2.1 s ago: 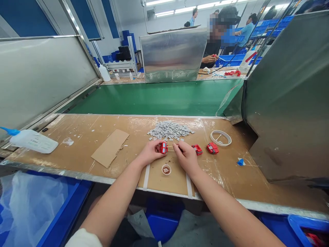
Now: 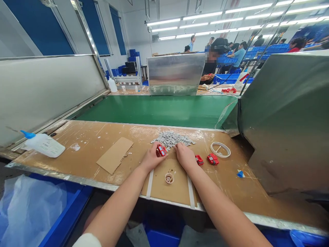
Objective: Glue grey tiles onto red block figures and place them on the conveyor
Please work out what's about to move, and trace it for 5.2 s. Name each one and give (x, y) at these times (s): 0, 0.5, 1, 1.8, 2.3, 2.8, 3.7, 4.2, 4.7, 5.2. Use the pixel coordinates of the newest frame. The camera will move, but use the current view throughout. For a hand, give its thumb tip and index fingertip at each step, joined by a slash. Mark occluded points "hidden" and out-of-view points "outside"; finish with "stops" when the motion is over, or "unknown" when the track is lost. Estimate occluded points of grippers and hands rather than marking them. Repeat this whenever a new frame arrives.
red block figure: (161, 150) (164, 153) (163, 155) (164, 153) (165, 152) (162, 150) (162, 152) (158, 147) (163, 152) (164, 156)
thin wooden glue stick: (172, 177) (172, 177) (172, 177) (172, 177) (172, 177) (172, 177) (172, 177) (171, 176) (170, 176) (172, 153)
left hand: (167, 156)/(163, 148) (166, 157)/(163, 150) (165, 159)/(163, 152) (164, 156)/(168, 149) (164, 159)/(167, 149) (163, 153)/(165, 148) (161, 152)/(165, 148) (163, 152)/(162, 145) (170, 161)/(167, 150) (171, 165)/(170, 154)
right hand: (175, 147)/(175, 150) (168, 148)/(167, 151) (168, 153)/(167, 155) (168, 153)/(168, 156) (167, 153)/(167, 157) (166, 155)/(167, 158) (168, 150)/(168, 154) (170, 177)/(180, 177) (169, 174)/(179, 177) (173, 151)/(182, 159)

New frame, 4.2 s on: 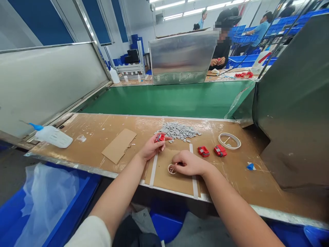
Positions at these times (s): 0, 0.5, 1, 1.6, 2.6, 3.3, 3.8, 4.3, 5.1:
red block figure: (160, 138) (166, 143) (167, 147) stops
thin wooden glue stick: (174, 167) (172, 167) (175, 144) (174, 145) (176, 145) (174, 146) stops
left hand: (166, 143)/(165, 136) (173, 152)/(170, 141) (174, 156)/(173, 145) stops
right hand: (173, 167)/(183, 168) (172, 165)/(182, 168) (177, 142)/(186, 150) (174, 145)/(183, 152) (180, 141)/(190, 149) (176, 143)/(185, 150) (178, 142)/(187, 149) (174, 145)/(184, 152) (175, 143)/(186, 150)

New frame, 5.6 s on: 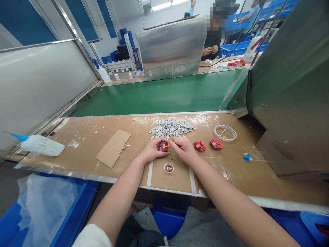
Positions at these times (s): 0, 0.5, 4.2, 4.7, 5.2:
thin wooden glue stick: (169, 143) (168, 148) hidden (169, 165) (169, 165)
right hand: (169, 142)/(181, 148) (169, 150)/(182, 155) unknown

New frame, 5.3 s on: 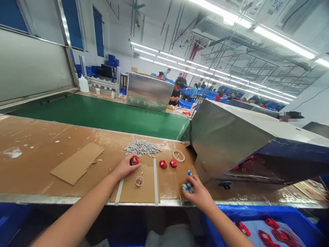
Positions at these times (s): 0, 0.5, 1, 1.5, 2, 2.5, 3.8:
red block figure: (134, 161) (134, 162) (138, 157) (143, 157) (144, 158) (145, 158) (148, 161)
bunch of blue and grey block parts: (188, 187) (172, 165) (176, 167) stops
left hand: (141, 165)/(138, 160) (141, 166)/(139, 160) (144, 160)/(140, 155) (146, 164)/(141, 159) (140, 151)/(139, 160) (141, 152)/(140, 160) (146, 169)/(136, 169)
right hand: (187, 192)/(187, 187) (171, 159)/(170, 155) (154, 149)/(148, 146) (147, 158)/(145, 154) (143, 163)/(141, 156) (142, 163)/(140, 158) (141, 170)/(149, 170)

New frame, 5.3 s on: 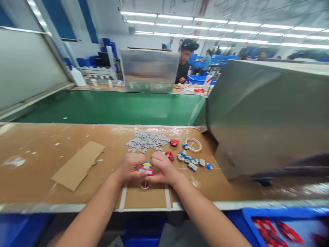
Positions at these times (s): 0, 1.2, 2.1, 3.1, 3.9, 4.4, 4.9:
red block figure: (146, 171) (137, 116) (174, 109) stops
red block figure: (174, 143) (174, 143) (173, 143) (137, 159) (142, 166) (139, 160) (140, 163)
thin wooden glue stick: (145, 184) (145, 184) (145, 184) (146, 182) (149, 166) (145, 183) (148, 166)
blue and grey block part: (147, 165) (139, 113) (175, 107) stops
left hand: (147, 176)/(138, 170) (140, 140)/(136, 134) (141, 142)/(142, 139) (146, 163)/(143, 156) (149, 169)/(142, 166) (147, 164)/(140, 160) (148, 167)/(146, 161)
right hand: (141, 179)/(153, 171) (146, 120)/(150, 122) (172, 144)/(174, 141) (143, 176)/(154, 180) (151, 161)/(159, 169) (145, 178)/(156, 183) (153, 161)/(158, 171)

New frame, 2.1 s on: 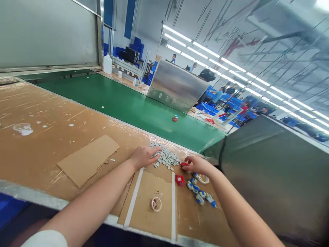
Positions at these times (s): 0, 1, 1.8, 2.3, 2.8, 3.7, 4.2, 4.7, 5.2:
red block figure: (185, 165) (156, 173) (157, 181) (156, 174) (156, 177) (157, 173) (145, 159) (147, 161) (153, 171)
thin wooden glue stick: (155, 203) (158, 201) (167, 185) (160, 203) (167, 185) (164, 197) (161, 202) stops
left hand: (159, 155)/(160, 151) (160, 179)/(158, 170) (158, 185)/(153, 179) (159, 179)/(154, 174) (160, 183)/(158, 176) (157, 178)/(156, 171) (148, 160)/(144, 154) (151, 163)/(147, 156) (157, 174)/(156, 166)
right hand: (183, 165)/(185, 162) (156, 193)/(164, 201) (170, 181)/(174, 192) (161, 198)/(170, 207) (174, 183)/(175, 194) (166, 190)/(171, 201) (159, 167)/(160, 170) (158, 168)/(156, 168) (159, 172)/(160, 177)

